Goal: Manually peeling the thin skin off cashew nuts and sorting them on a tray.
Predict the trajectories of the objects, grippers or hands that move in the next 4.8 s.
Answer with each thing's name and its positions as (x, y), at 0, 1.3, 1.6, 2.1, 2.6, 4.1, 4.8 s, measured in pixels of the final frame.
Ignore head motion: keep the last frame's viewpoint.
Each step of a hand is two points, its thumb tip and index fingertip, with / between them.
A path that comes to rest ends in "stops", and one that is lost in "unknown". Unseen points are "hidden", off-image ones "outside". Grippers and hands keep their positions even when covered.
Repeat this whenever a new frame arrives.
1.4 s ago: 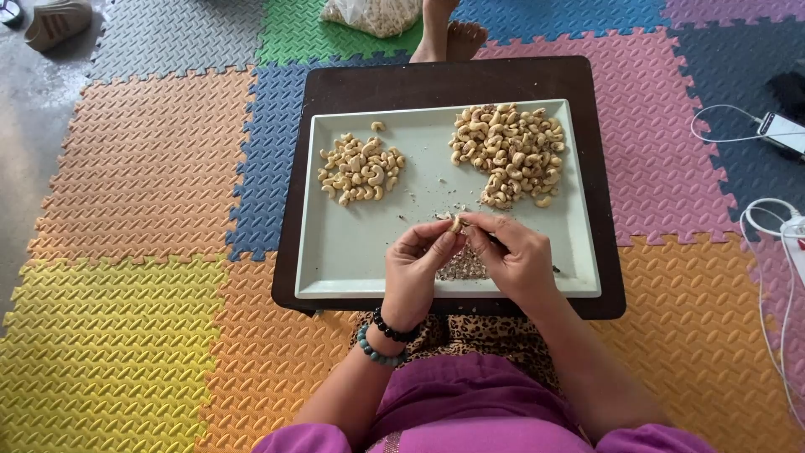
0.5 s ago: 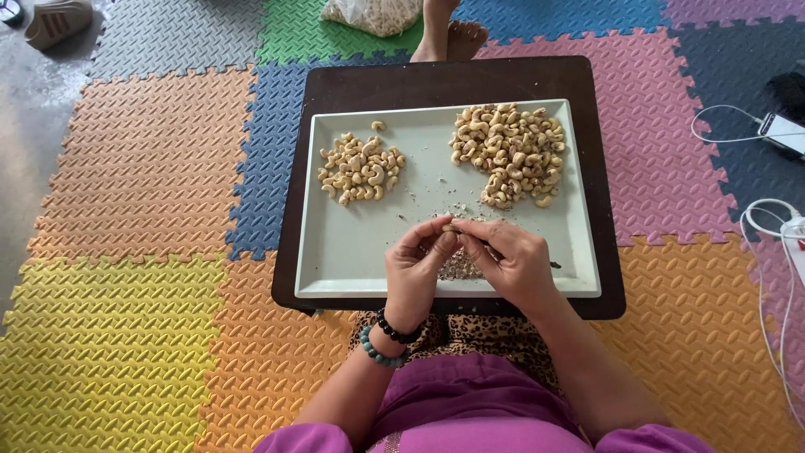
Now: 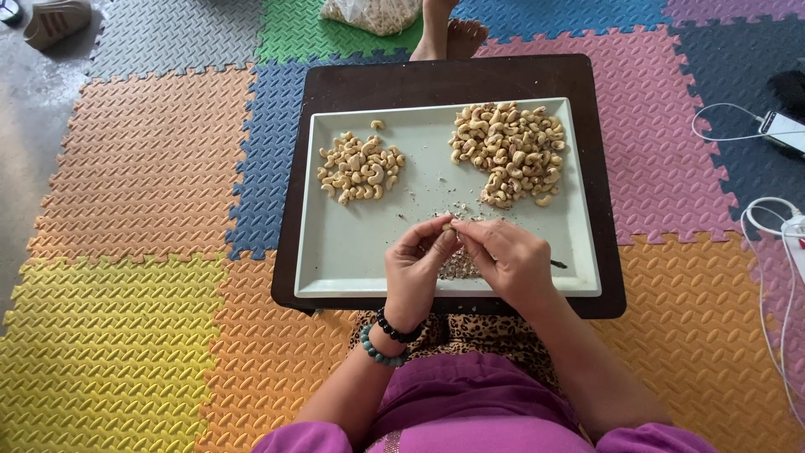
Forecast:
small black-handled knife: (506, 247) (495, 245) (496, 244) (497, 243) (497, 245) (550, 235) (494, 247)
cashew nut: (448, 226) (446, 224) (448, 225) (449, 226) (446, 220) (413, 167) (413, 167)
cashew nut: hidden hidden hidden hidden hidden (486, 181) (454, 230)
left hand: (451, 234)/(449, 218) (448, 229)/(448, 217) (447, 229)/(448, 219) (448, 229)/(449, 220) (433, 219)/(446, 214) (487, 200)/(479, 196) (454, 242)/(448, 215)
right hand: (461, 235)/(454, 225) (461, 231)/(459, 218) (464, 228)/(460, 221) (462, 229)/(460, 221) (463, 233)/(461, 219) (531, 215)/(543, 196) (462, 236)/(458, 215)

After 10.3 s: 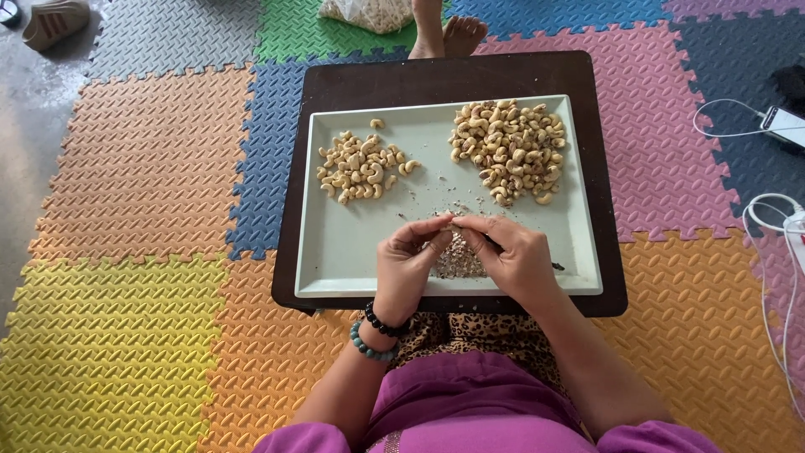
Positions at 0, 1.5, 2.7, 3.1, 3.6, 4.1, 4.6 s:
left hand: (451, 237)/(447, 221) (449, 233)/(435, 216) (445, 234)/(440, 214) (447, 234)/(444, 215) (448, 235)/(445, 217) (449, 238)/(444, 211) (439, 227)/(441, 217)

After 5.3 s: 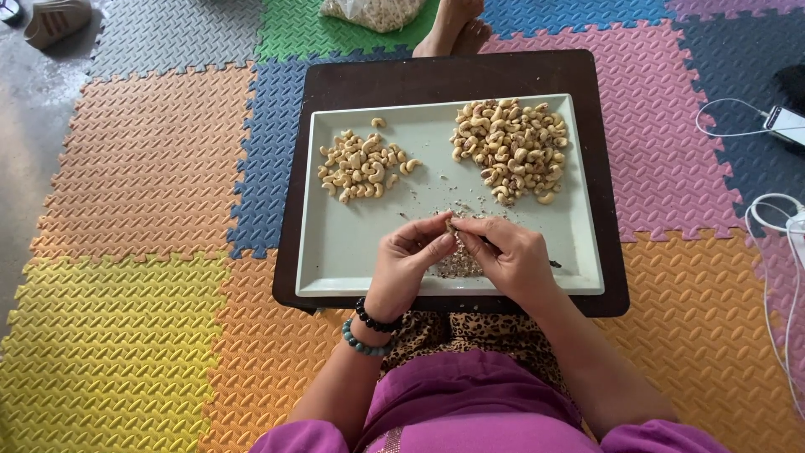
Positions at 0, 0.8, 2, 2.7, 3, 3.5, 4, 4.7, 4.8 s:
left hand: (449, 239)/(446, 217) (445, 235)/(442, 211) (440, 231)/(441, 210) (442, 230)/(445, 211) (443, 228)/(446, 209) (443, 231)/(447, 211) (431, 226)/(442, 210) (377, 191)/(385, 168) (385, 180)/(386, 171)

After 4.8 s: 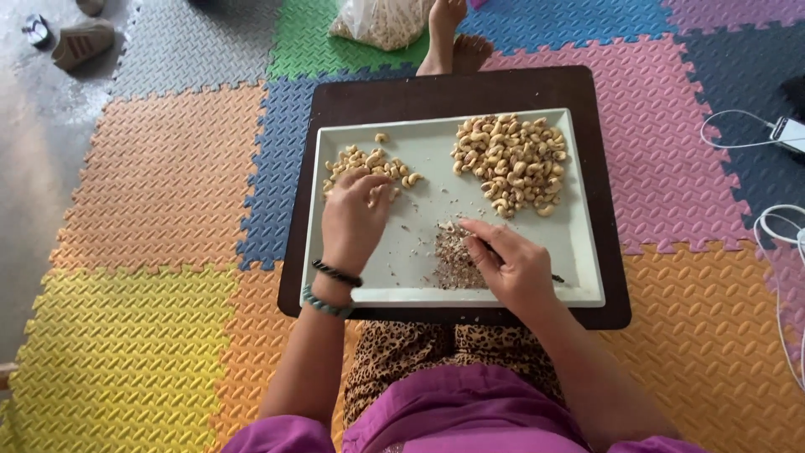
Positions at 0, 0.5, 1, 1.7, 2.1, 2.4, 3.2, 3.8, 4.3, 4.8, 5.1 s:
cashew nut: hidden (452, 162) (453, 216) (449, 235) stops
left hand: (388, 187)/(389, 179) (460, 174)/(452, 165) (456, 233)/(456, 204) (443, 247)/(445, 222) (446, 245)/(448, 220) (445, 245)/(447, 219) (432, 231)/(442, 219) (439, 237)/(443, 222) (438, 239)/(442, 226) (446, 243)/(443, 221) (446, 248)/(443, 226)
right hand: (468, 241)/(464, 225) (480, 229)/(474, 212) (470, 230)/(472, 209) (458, 244)/(452, 228) (460, 242)/(454, 224) (460, 245)/(453, 230) (457, 244)/(451, 235) (457, 243)/(449, 231) (462, 247)/(450, 229) (460, 242)/(451, 222) (455, 245)/(447, 221)

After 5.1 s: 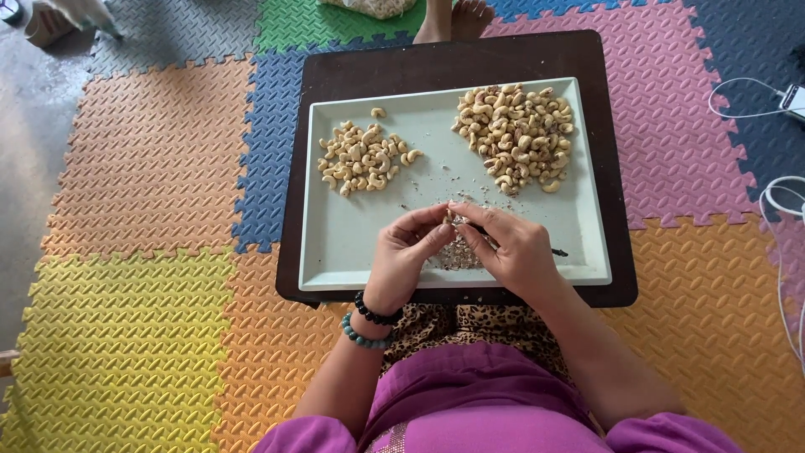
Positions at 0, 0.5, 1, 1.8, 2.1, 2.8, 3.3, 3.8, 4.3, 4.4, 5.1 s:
right hand: (457, 227)/(449, 203) (459, 228)/(450, 205) (457, 227)/(449, 209) (462, 224)/(456, 208) (459, 226)/(451, 211) (459, 222)/(451, 211) (461, 224)/(453, 209) (461, 224)/(453, 210) (464, 225)/(454, 211) (459, 229)/(451, 214) (461, 231)/(454, 219)

